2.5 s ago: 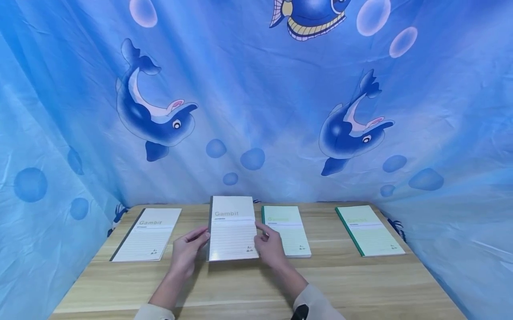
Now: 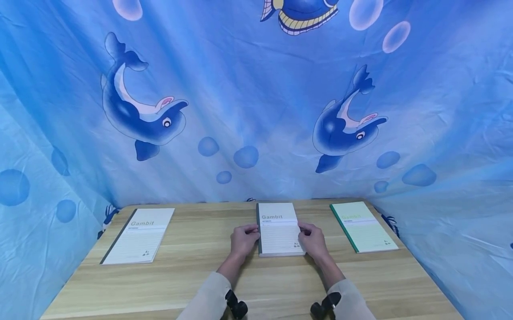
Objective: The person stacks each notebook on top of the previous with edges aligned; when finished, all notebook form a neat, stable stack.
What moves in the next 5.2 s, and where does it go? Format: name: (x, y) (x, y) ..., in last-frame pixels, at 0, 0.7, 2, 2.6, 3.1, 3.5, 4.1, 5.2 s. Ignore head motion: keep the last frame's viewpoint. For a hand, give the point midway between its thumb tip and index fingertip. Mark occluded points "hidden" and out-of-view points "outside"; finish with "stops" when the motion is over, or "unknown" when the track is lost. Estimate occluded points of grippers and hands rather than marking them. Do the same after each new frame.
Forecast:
light green notebook: (363, 226) (363, 226) (363, 226) (362, 225) (360, 225) (355, 225) (344, 231) (342, 234)
left hand: (254, 232) (254, 233) (322, 237) (334, 243) (333, 244) (334, 247) (329, 248) (325, 247)
right hand: (296, 231) (296, 230) (379, 232) (392, 237) (387, 240) (380, 242) (367, 249) (365, 250)

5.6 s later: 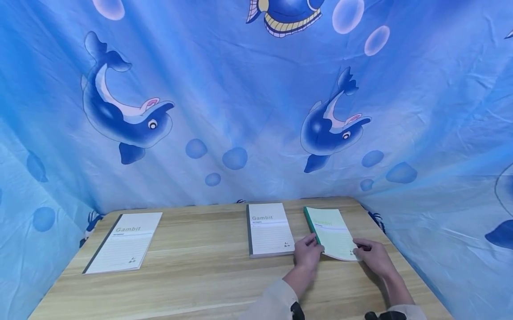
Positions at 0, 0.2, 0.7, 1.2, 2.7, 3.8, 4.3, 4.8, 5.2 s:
light green notebook: (331, 232) (331, 232) (333, 227) (334, 221) (288, 218) (269, 226) stops
left hand: (318, 244) (318, 244) (317, 237) (317, 235) (264, 236) (244, 244) stops
right hand: (354, 248) (353, 248) (349, 242) (347, 236) (307, 224) (286, 232) stops

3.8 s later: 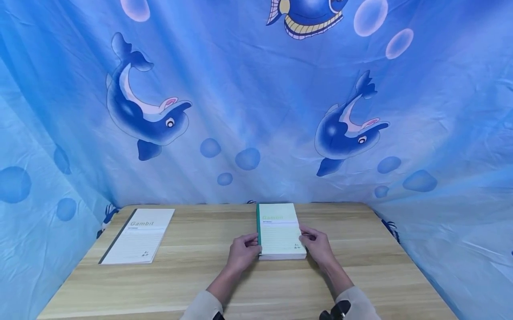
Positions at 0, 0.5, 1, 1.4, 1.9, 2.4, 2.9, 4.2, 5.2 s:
white notebook with gray spine: (139, 235) (139, 235) (139, 235) (139, 235) (139, 235) (139, 235) (139, 235) (144, 234) (168, 239)
left hand: (255, 244) (256, 245) (256, 246) (253, 245) (207, 223) (160, 222) (124, 232) (108, 247) (136, 252)
right hand: (297, 234) (297, 234) (297, 235) (297, 234) (295, 222) (251, 214) (210, 223) (191, 238) (182, 250)

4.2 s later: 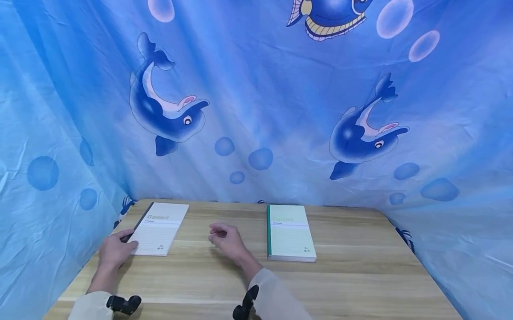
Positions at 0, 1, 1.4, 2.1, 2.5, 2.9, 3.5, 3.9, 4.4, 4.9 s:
white notebook with gray spine: (158, 228) (181, 234) (179, 235) (178, 235) (179, 229) (181, 225) (184, 222) (195, 218) (221, 217) (255, 218)
left hand: (124, 238) (150, 244) (147, 244) (146, 240) (146, 235) (147, 231) (154, 228) (164, 228) (188, 225) (226, 228)
right hand: (203, 234) (194, 245) (194, 244) (194, 245) (195, 243) (195, 238) (200, 232) (213, 226) (238, 221) (273, 222)

